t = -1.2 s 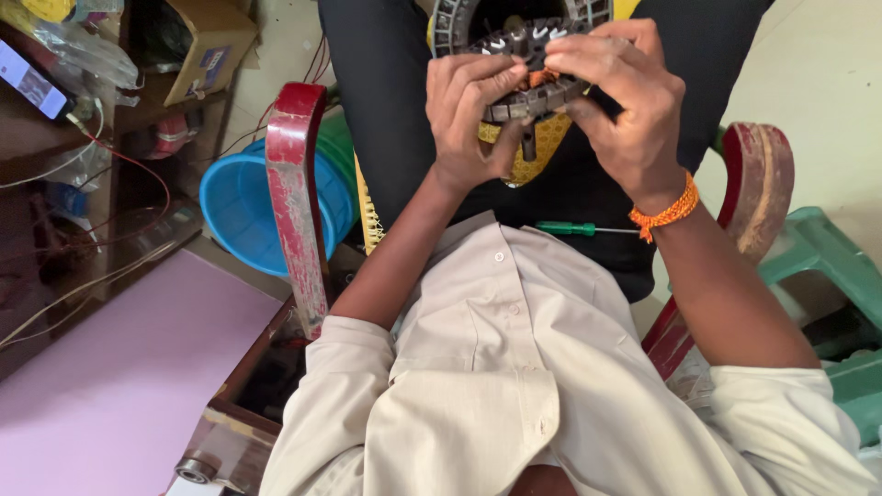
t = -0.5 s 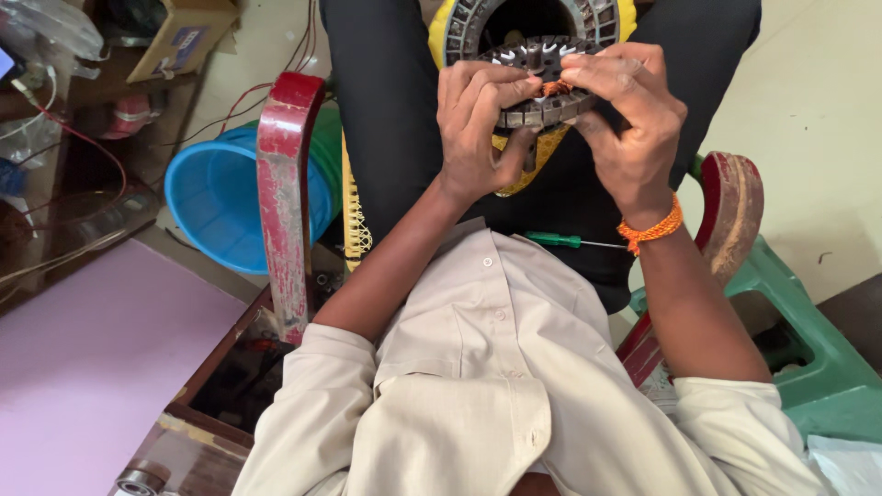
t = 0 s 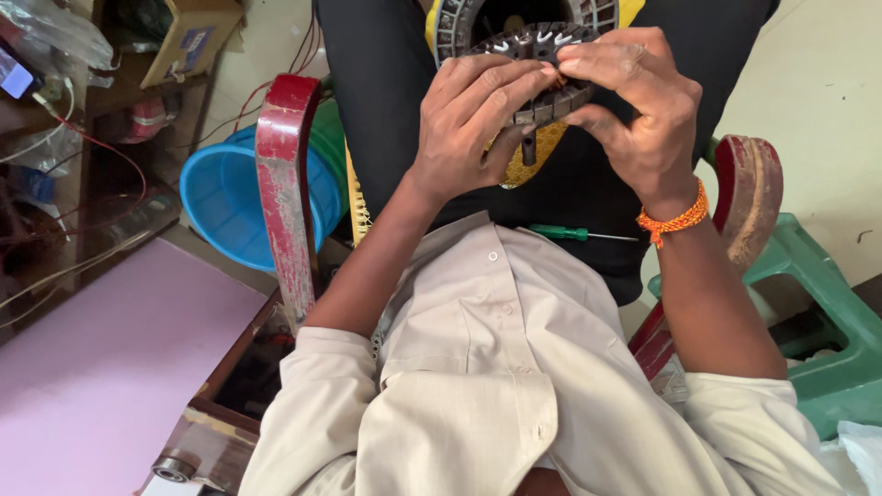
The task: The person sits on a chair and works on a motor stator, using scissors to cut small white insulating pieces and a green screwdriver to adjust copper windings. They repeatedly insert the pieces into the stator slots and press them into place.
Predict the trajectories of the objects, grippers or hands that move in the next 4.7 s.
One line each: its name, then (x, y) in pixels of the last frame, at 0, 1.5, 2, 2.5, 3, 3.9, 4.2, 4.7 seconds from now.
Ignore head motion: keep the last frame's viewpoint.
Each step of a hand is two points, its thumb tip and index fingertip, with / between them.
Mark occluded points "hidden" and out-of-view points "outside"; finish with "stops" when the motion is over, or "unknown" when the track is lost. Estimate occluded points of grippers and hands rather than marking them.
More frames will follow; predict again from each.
motor stator with copper windings and shaft: (531, 74) (537, 18) (530, 22) (531, 30) (542, 38) (555, 69) stops
green-handled screwdriver: (583, 234) (747, 104) (621, 11) (553, 52) (550, 108) (587, 132) (542, 147) (573, 134)
left hand: (531, 118)/(549, 64) (545, 41)/outside (551, 50)/outside (548, 60)/outside (550, 66)/(542, 15) (532, 114)/(535, 69) (541, 116)/(536, 70) (544, 115)/(537, 66)
right hand: (561, 125)/(567, 58) (732, 117)/(816, 57) (609, 30)/outside (559, 47)/outside (552, 93)/(604, 82) (584, 136)/(639, 102) (533, 137)/(571, 115) (583, 125)/(621, 87)

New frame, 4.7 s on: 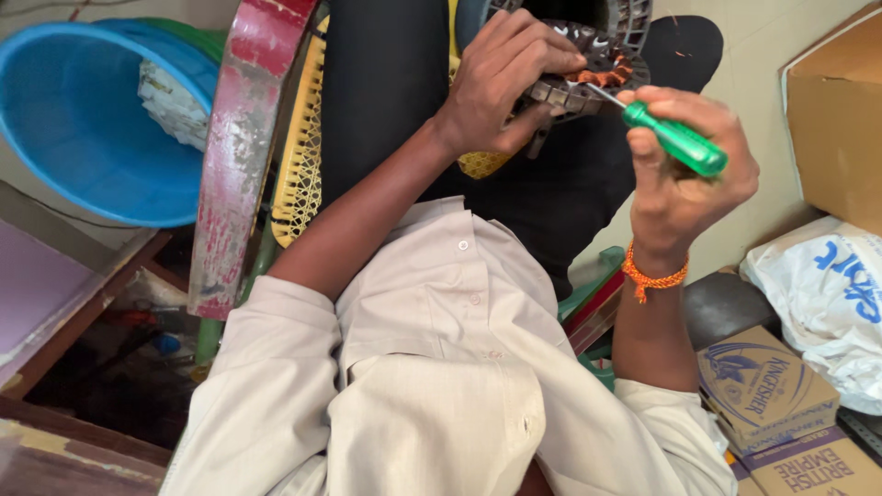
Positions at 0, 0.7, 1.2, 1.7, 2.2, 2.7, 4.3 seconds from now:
motor stator with copper windings and shaft: (579, 69) (575, 70) (577, 71) (578, 49) (571, 16) (578, 15) (582, 17)
green-handled screwdriver: (650, 125) (685, 135) (665, 118) (789, 114) (697, 29) (687, 55) (708, 93)
left hand: (552, 110)/(570, 60) (567, 128)/(597, 59) (579, 116)/(608, 68) (562, 82)/(587, 26) (562, 47)/(549, 10) (584, 43)/(575, 11) (574, 59)/outside
right hand: (644, 121)/(670, 98) (684, 135)/(700, 113) (621, 105)/(645, 89) (754, 120)/(753, 77) (666, 26)/(673, 20) (661, 44)/(657, 39) (668, 87)/(680, 68)

